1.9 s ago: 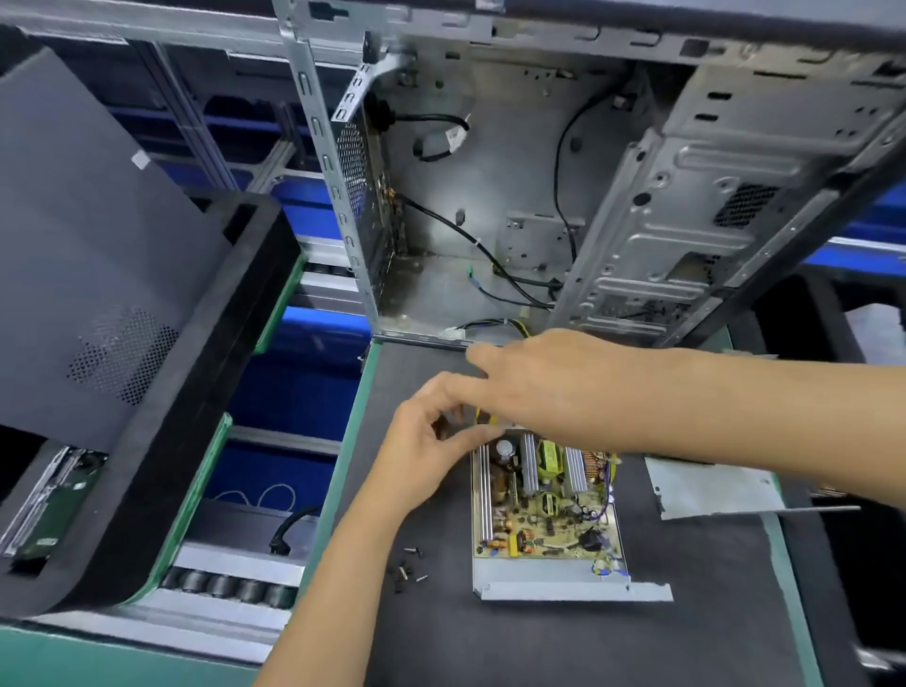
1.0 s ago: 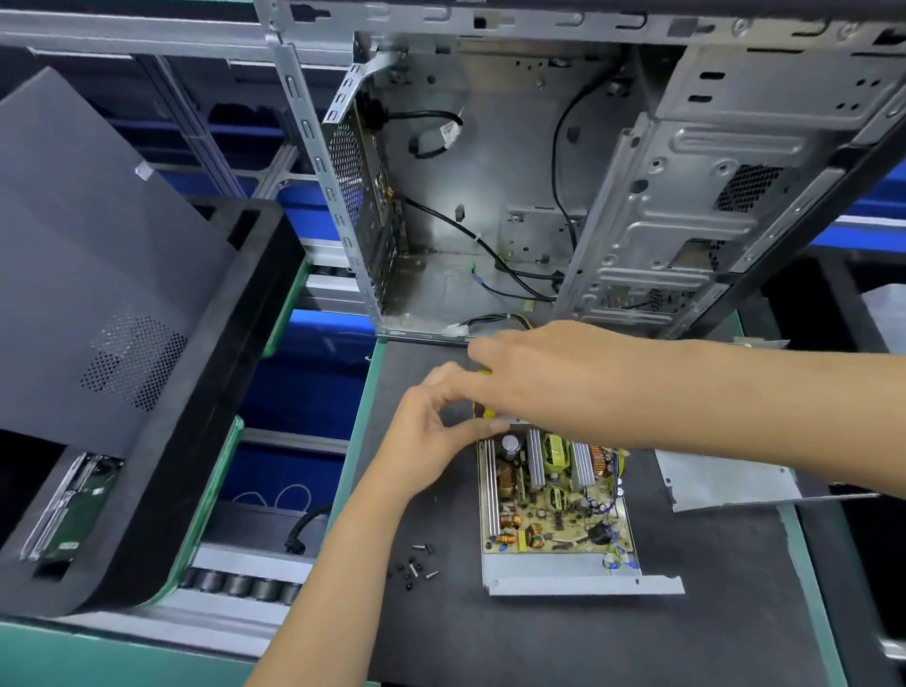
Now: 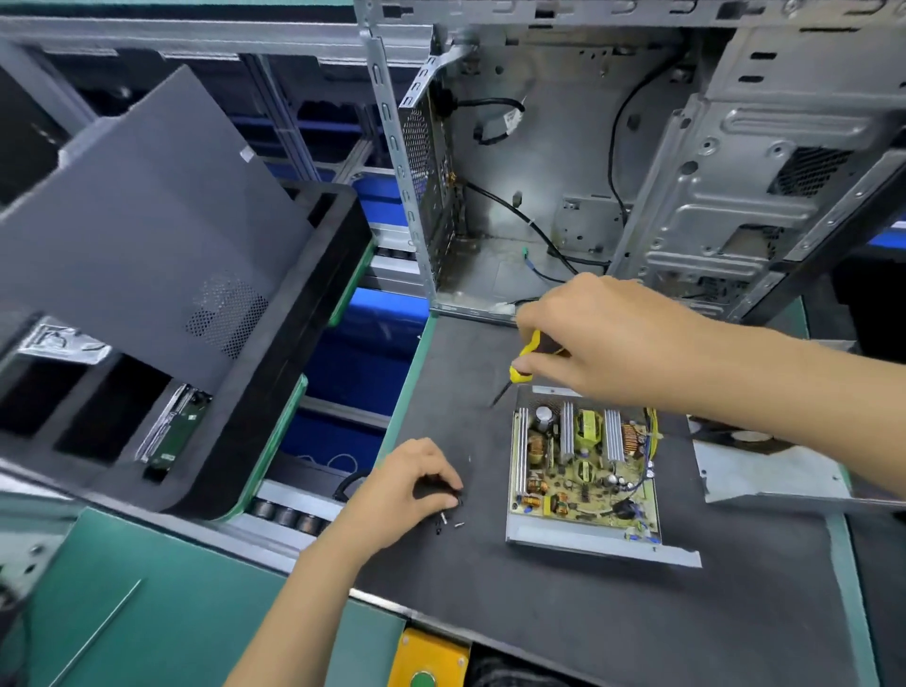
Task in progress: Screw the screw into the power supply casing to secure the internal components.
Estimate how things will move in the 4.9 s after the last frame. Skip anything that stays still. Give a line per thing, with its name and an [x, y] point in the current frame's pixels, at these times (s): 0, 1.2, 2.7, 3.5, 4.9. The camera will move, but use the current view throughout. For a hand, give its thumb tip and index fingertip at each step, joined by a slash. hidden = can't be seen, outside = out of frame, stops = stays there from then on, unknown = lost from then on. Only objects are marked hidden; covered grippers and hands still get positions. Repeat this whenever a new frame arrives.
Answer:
yellow and black screwdriver: [525, 364] [619, 410] [790, 352] [899, 400] outside
small screw: hidden hidden [580, 364] [639, 395] [820, 443]
left hand: [458, 500]/[462, 490] [444, 520]/[443, 524] [579, 388]/[585, 379] [631, 403]/[649, 391] [660, 443]/[671, 397]
right hand: [505, 355]/[531, 342] [606, 417]/[618, 411] [785, 361]/[784, 361] [896, 404]/[880, 405] outside

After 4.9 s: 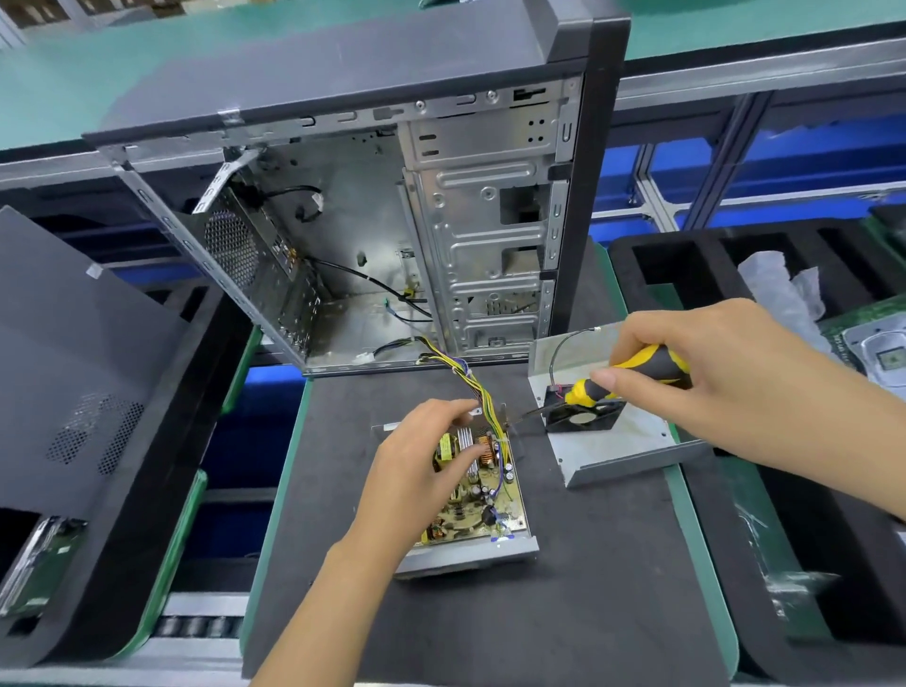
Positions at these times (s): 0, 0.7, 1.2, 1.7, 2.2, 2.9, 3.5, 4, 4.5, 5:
yellow and black screwdriver: [612, 382] [547, 399] [543, 401] [536, 400] [491, 403] [492, 400] [509, 403] stops
left hand: [481, 445]/[478, 403] [498, 437]/[488, 403] [485, 428]/[489, 399] [476, 424]/[491, 394] [514, 415]/[510, 405] [532, 406]/[532, 397] [530, 408]/[536, 387] [520, 408]/[527, 378] [520, 414]/[515, 386] [524, 408]/[521, 386]
right hand: [597, 381]/[621, 394] [531, 391]/[567, 391] [526, 395]/[557, 392] [518, 392]/[552, 384] [498, 384]/[505, 366] [495, 387]/[513, 370] [513, 382]/[493, 368] [543, 376]/[504, 362] [490, 371]/[498, 358] [492, 372]/[528, 371]

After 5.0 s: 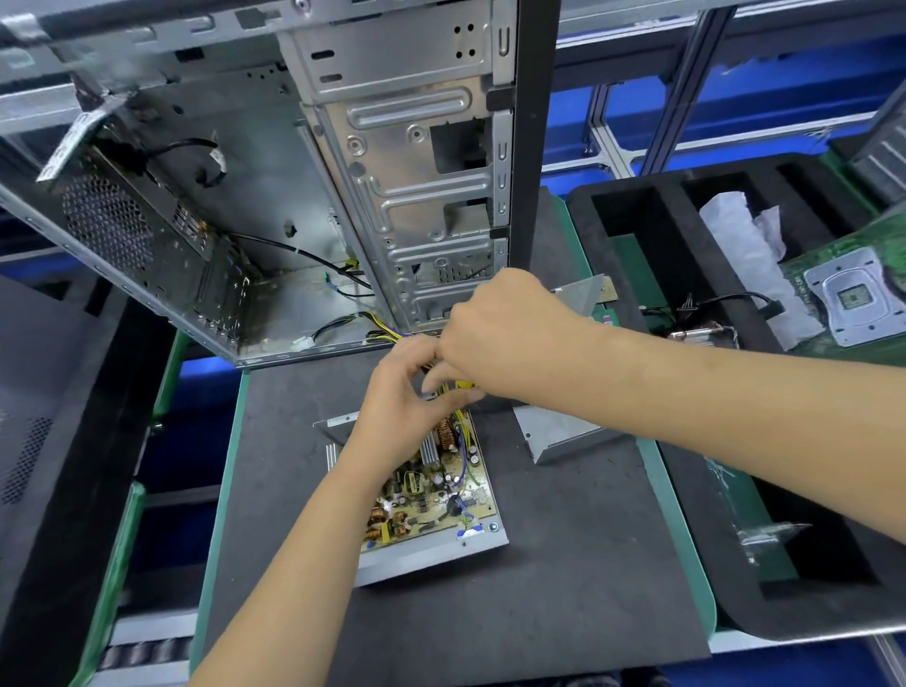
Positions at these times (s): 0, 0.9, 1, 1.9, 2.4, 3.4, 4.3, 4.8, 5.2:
yellow and black screwdriver: [462, 384] [458, 379] [453, 381] [371, 435] [308, 476] [325, 418] [457, 355] [474, 338] [493, 332]
small screw: hidden hidden hidden hidden hidden [299, 473] [380, 399] [393, 397] [403, 408]
left hand: [482, 389]/[476, 365] [480, 391]/[474, 367] [478, 390]/[477, 364] [475, 397]/[471, 380] [292, 549]/[285, 542] [296, 472]/[283, 464] [374, 413]/[372, 394] [388, 406]/[390, 395] [421, 416]/[408, 384]
right hand: [442, 353]/[481, 349] [452, 367]/[436, 343] [470, 347]/[427, 332] [428, 368]/[460, 347] [302, 422]/[302, 422] [299, 421]/[352, 399] [436, 356]/[470, 349] [447, 334]/[493, 341] [469, 319]/[504, 337]

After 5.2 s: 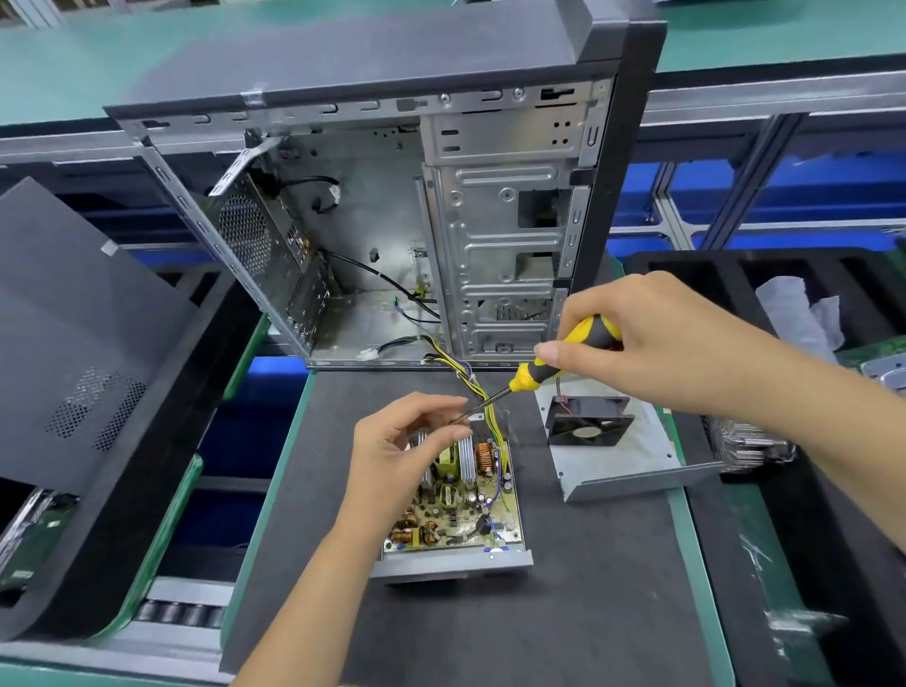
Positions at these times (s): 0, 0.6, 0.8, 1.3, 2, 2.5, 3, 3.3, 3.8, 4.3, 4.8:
yellow and black screwdriver: [552, 363] [555, 366] [578, 414] [562, 483] [553, 488] [549, 490] [534, 493] [531, 496] [532, 493] [522, 489] [518, 492]
left hand: [472, 429]/[466, 399] [483, 442]/[474, 389] [487, 471]/[484, 430] [515, 503]/[522, 494] [521, 507]/[534, 498] [524, 515]/[536, 506] [532, 509]/[527, 508] [529, 510]/[523, 506] [533, 504]/[537, 512] [531, 509]/[540, 508] [530, 510]/[538, 498]
right hand: [535, 348]/[560, 368] [541, 354]/[573, 373] [556, 408]/[609, 420] [540, 471]/[599, 470] [535, 475]/[586, 474] [529, 477]/[580, 477] [540, 480]/[517, 460] [541, 471]/[531, 462] [537, 478]/[512, 454] [538, 474]/[520, 458] [525, 473]/[494, 455]

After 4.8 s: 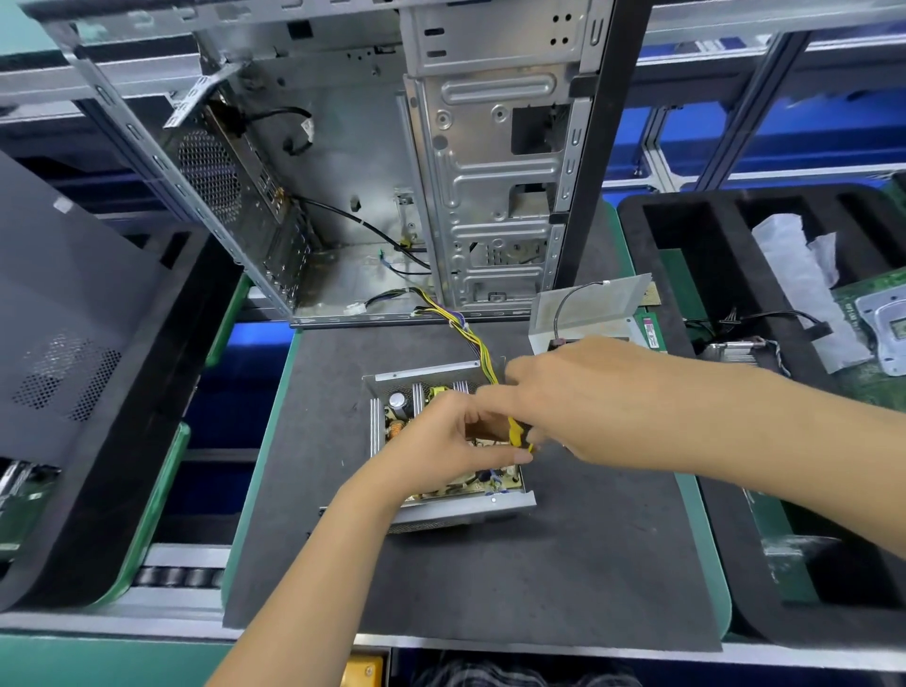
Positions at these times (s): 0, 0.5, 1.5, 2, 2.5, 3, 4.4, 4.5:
yellow and black screwdriver: [520, 433] [526, 431] [532, 442] [533, 436] [532, 443] [538, 443] [559, 346] [565, 301]
black cooling fan: [584, 345] [584, 345] [584, 345] [584, 345] hidden hidden [559, 367] [550, 342]
left hand: [531, 452]/[541, 438] [529, 445]/[535, 433] [537, 455]/[529, 433] [537, 449]/[541, 432] [540, 459]/[548, 436] [555, 460]/[562, 435] [408, 430]/[427, 441] [393, 415]/[414, 425]
right hand: [527, 414]/[494, 397] [530, 399]/[521, 390] [483, 430]/[558, 399] [547, 413]/[509, 394] [517, 403]/[535, 395] [524, 397]/[559, 407] [563, 357]/[579, 344] [542, 324]/[589, 317]

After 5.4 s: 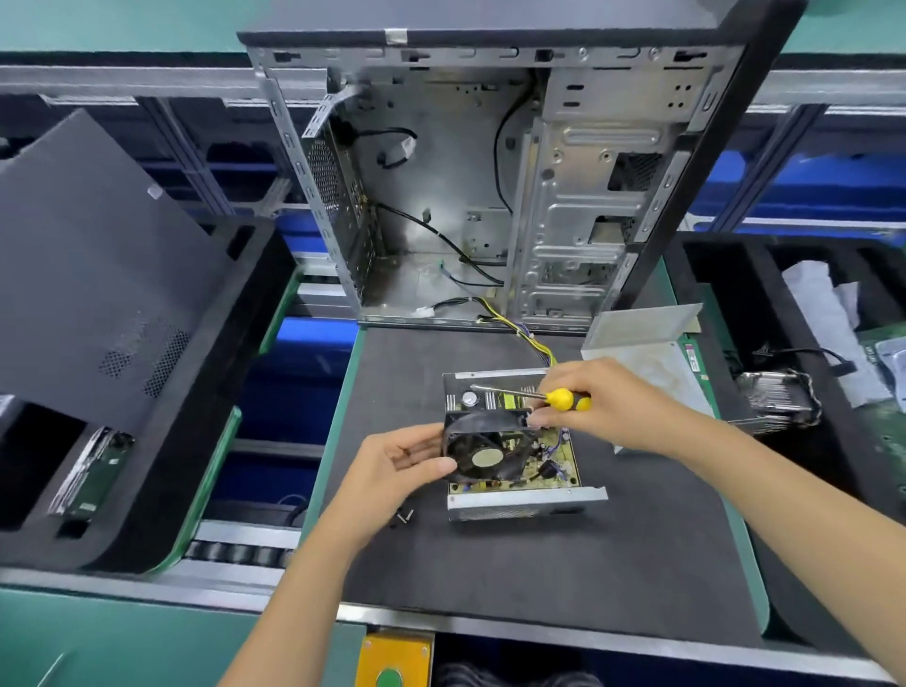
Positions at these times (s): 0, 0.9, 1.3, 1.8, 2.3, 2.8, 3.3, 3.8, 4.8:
yellow and black screwdriver: [555, 399] [554, 455] [597, 423] [643, 419] [626, 422] [579, 417] [581, 420] [570, 422] [546, 426]
black cooling fan: [488, 445] [503, 480] [502, 485] stops
left hand: [456, 466]/[464, 429] [467, 470]/[477, 473] [527, 465]/[529, 471] [571, 430]/[550, 440] [545, 429]/[553, 436] [551, 420]/[556, 428] [524, 430]/[533, 428] [530, 454]/[542, 449] [541, 451]/[538, 462]
right hand: [526, 420]/[540, 422] [534, 475]/[582, 474] [577, 434]/[573, 439] [621, 424]/[610, 429] [606, 431]/[596, 428] [566, 428]/[574, 425] [577, 436]/[590, 443] [566, 431]/[578, 439] [550, 439]/[548, 436]

